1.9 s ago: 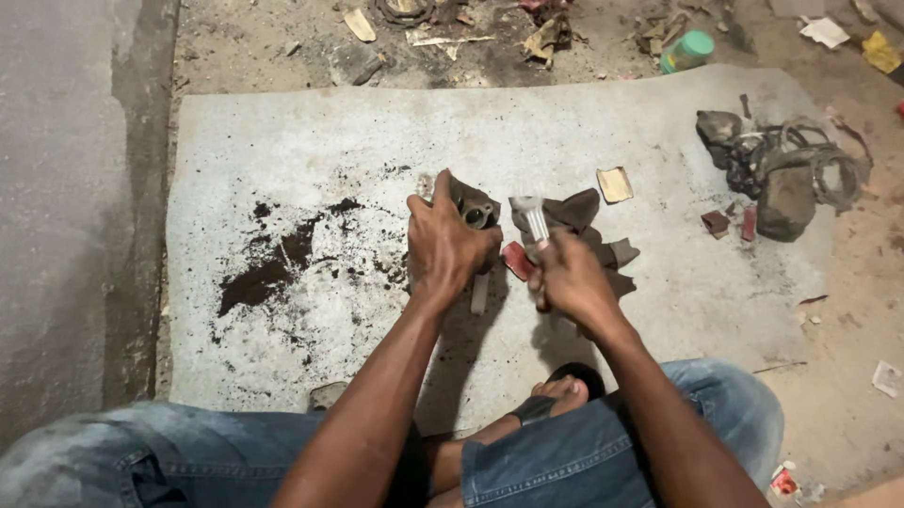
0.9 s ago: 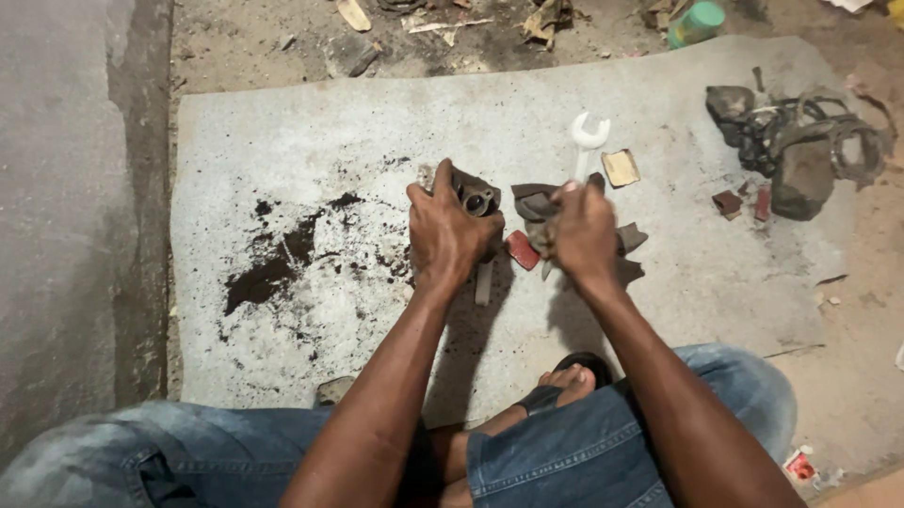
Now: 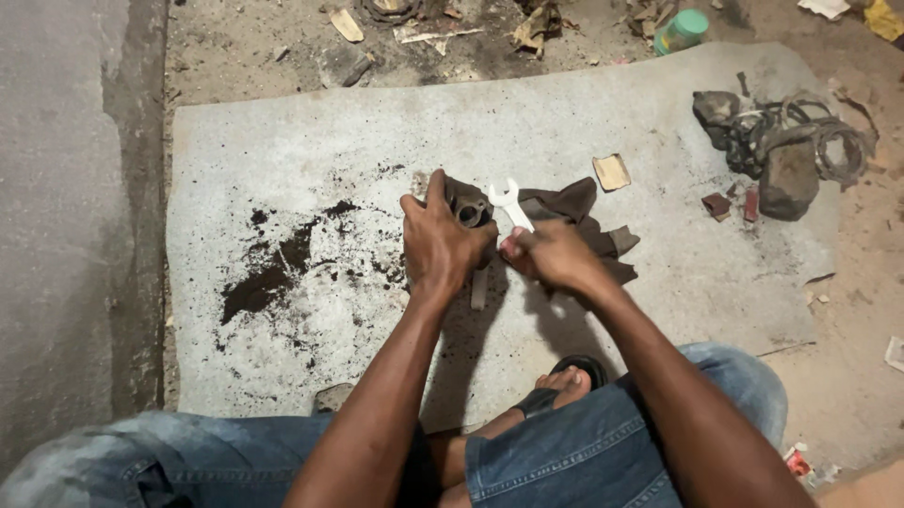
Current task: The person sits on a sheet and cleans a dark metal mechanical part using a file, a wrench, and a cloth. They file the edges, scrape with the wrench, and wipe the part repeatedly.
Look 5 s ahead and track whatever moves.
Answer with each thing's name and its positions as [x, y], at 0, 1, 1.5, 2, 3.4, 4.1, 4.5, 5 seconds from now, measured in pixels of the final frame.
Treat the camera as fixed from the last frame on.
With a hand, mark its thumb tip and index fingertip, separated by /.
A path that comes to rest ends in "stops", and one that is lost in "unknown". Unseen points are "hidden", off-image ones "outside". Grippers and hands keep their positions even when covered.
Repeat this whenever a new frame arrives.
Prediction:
dark metal finned engine part: [465, 212] [458, 225] [459, 218] [459, 218] [400, 250] stops
silver open-end wrench: [524, 224] [536, 212] [535, 223] [550, 195] [501, 207] [454, 256] [503, 216] [520, 183]
left hand: [491, 236]/[436, 173] [486, 245]/[427, 181] [488, 240]/[428, 179] [494, 240]/[428, 182] [403, 279]/[372, 215] [401, 284]/[377, 218] stops
right hand: [524, 229]/[524, 250] [542, 226]/[538, 211] [524, 230]/[523, 211] [530, 234]/[531, 224] [489, 234]/[486, 264] [478, 248]/[487, 284] [482, 242]/[484, 280] [512, 213]/[493, 223]

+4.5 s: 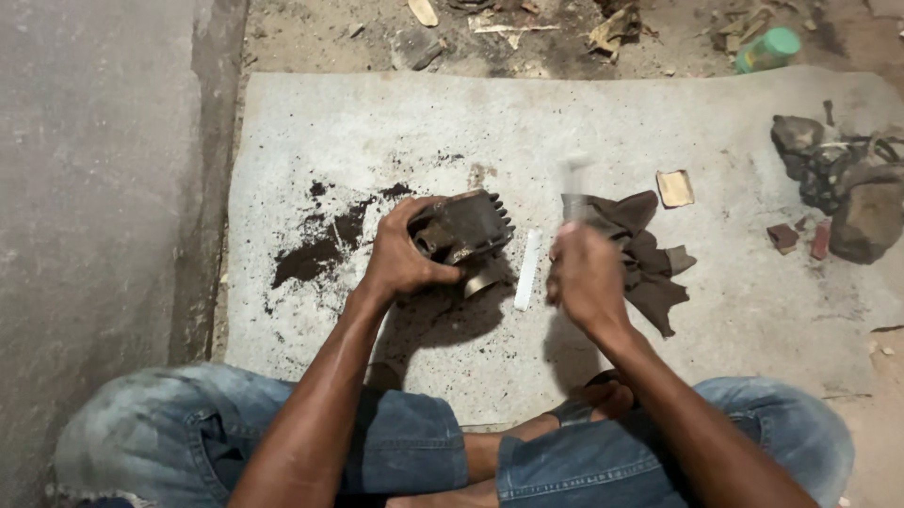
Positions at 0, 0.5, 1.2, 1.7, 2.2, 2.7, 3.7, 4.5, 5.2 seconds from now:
silver open-end wrench: [573, 214] [598, 183] [643, 179] [511, 243] [591, 187] [611, 203] [591, 198] [524, 239] [548, 197]
left hand: [462, 273]/[445, 202] [459, 276]/[445, 206] [458, 272]/[439, 202] [454, 273]/[440, 204] [458, 274]/[443, 204] [454, 273]/[439, 201] [454, 273]/[435, 202] [454, 271]/[434, 200] [456, 253]/[428, 194]
right hand: [548, 239]/[544, 278] [587, 212]/[562, 221] [606, 205]/[581, 212] [546, 242]/[532, 251] [590, 217]/[567, 234] [576, 227]/[552, 254] [575, 219]/[554, 229] [556, 239]/[548, 233] [558, 233]/[551, 218]

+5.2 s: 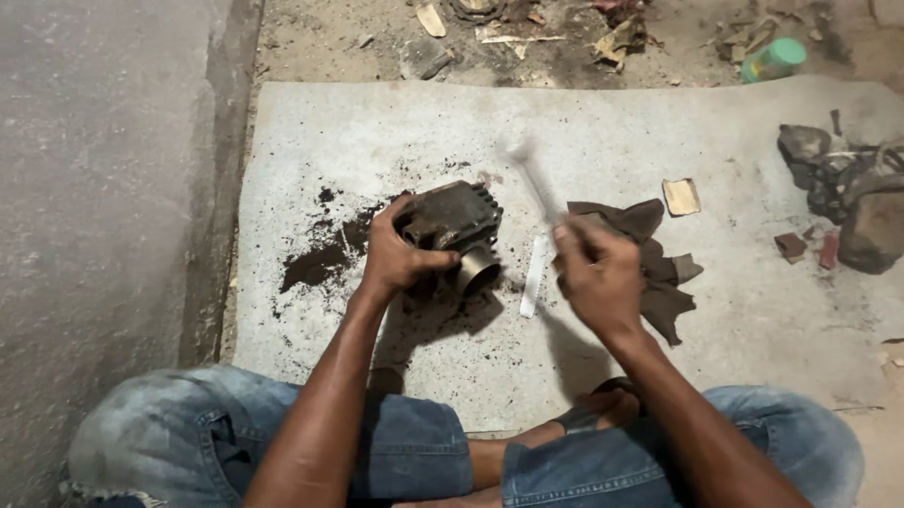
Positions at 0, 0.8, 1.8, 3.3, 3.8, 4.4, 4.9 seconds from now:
silver open-end wrench: [548, 206] [560, 210] [536, 236] [548, 190] [516, 215] [527, 198] [503, 236]
right hand: [557, 241]/[551, 226] [552, 238]/[548, 232] [556, 243]/[555, 246] [542, 225]/[536, 230] [536, 233]/[532, 225] [537, 221]/[533, 213] [524, 242]/[522, 235]

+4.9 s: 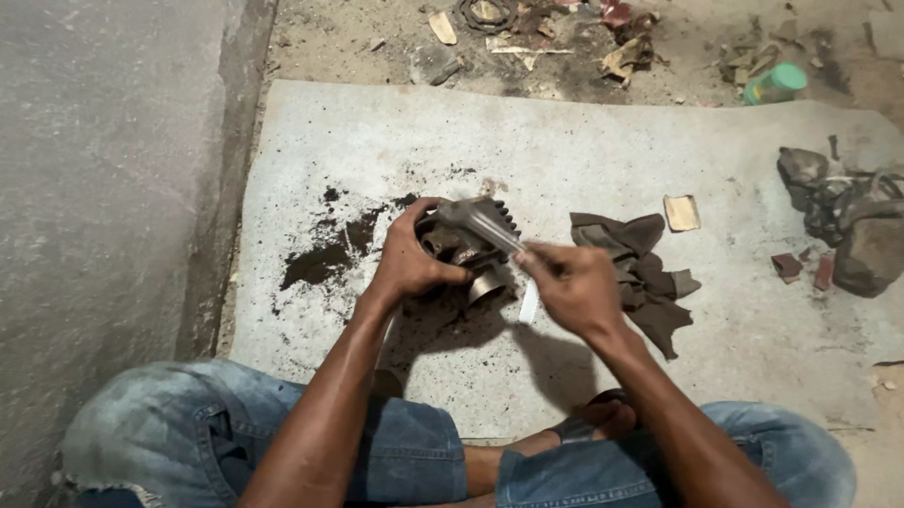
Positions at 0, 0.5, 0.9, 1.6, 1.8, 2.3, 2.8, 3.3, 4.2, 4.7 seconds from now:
silver open-end wrench: [508, 244] [511, 247] [549, 225] [522, 248] [563, 199] [543, 220] [532, 220] [513, 235] [506, 229] [542, 180]
left hand: [467, 275]/[451, 208] [467, 281]/[452, 210] [467, 279]/[452, 209] [467, 282]/[457, 209] [463, 282]/[453, 211] [454, 276]/[449, 196] [427, 261]/[441, 209] [434, 256]/[449, 206] [446, 247]/[446, 200] [447, 247]/[438, 186]
right hand: [530, 251]/[528, 244] [561, 231]/[550, 233] [559, 242]/[552, 240] [544, 247]/[542, 245] [559, 234]/[548, 235] [558, 237]/[556, 230] [550, 234]/[544, 217] [541, 240]/[538, 226] [533, 236]/[531, 226] [538, 216]/[539, 205]

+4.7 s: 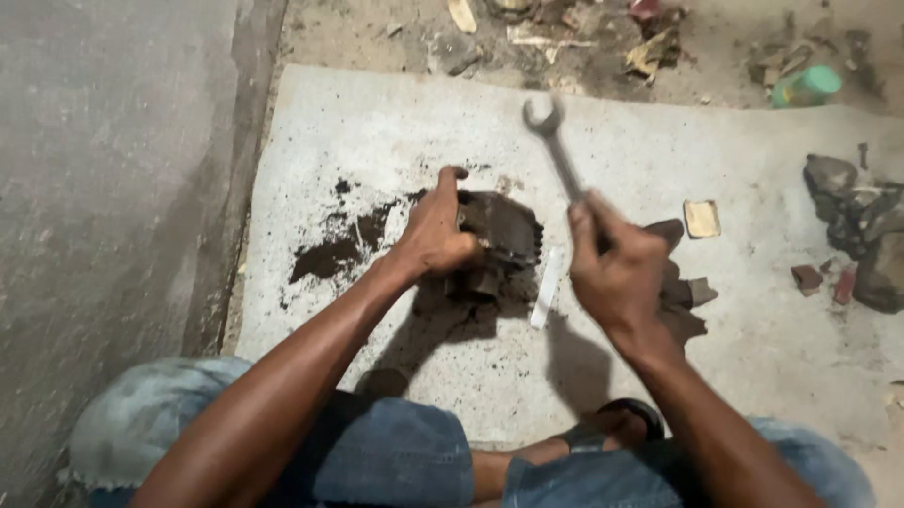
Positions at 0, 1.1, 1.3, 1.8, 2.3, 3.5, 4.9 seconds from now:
dark metal finned engine part: [490, 237] [492, 251] [491, 273] [467, 245] [470, 231] [466, 224] [466, 223]
silver open-end wrench: [569, 181] [555, 217] [583, 210] [590, 222] [617, 225] [566, 255] [595, 247]
left hand: [462, 245]/[455, 180] [471, 258]/[475, 180] [470, 312]/[499, 200] [465, 259]/[481, 179] [458, 265]/[462, 202] [463, 272]/[451, 198] [469, 274]/[453, 202]
right hand: [563, 220]/[563, 207] [572, 236]/[572, 227] [596, 230]/[600, 218] [601, 239]/[605, 226] [602, 264]/[593, 259] [572, 272]/[556, 295] [562, 278]/[558, 303]

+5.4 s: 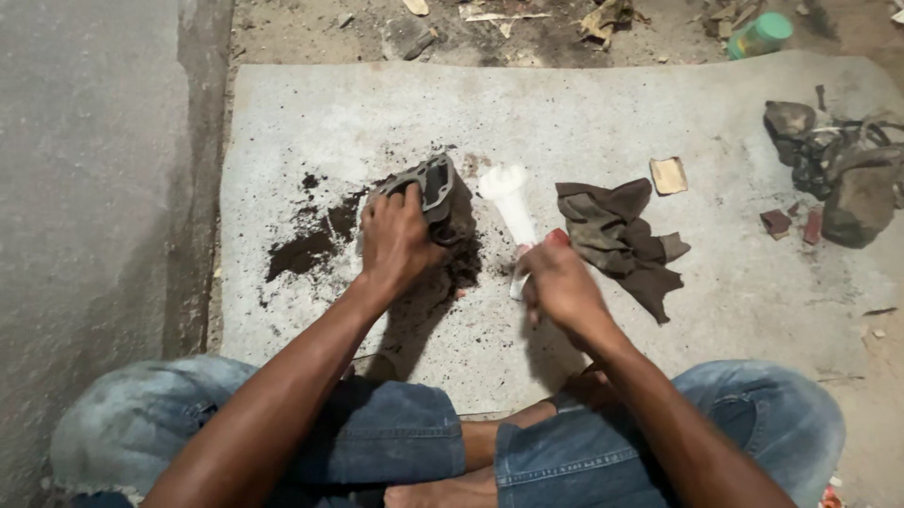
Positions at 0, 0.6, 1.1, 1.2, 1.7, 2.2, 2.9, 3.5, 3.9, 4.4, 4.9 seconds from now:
silver open-end wrench: [523, 231] [521, 239] [500, 256] [519, 231] [564, 218] [548, 212] [560, 206] [537, 221] [567, 204] [507, 253] [547, 216]
right hand: [528, 248]/[523, 278] [525, 253]/[515, 278] [514, 253]/[511, 279] [534, 240]/[530, 266] [542, 245]/[539, 247] [549, 234]/[539, 259] [549, 230]/[539, 258] [539, 242]/[532, 261] [553, 229]/[537, 257] [521, 263]/[523, 280] [527, 238]/[521, 260]

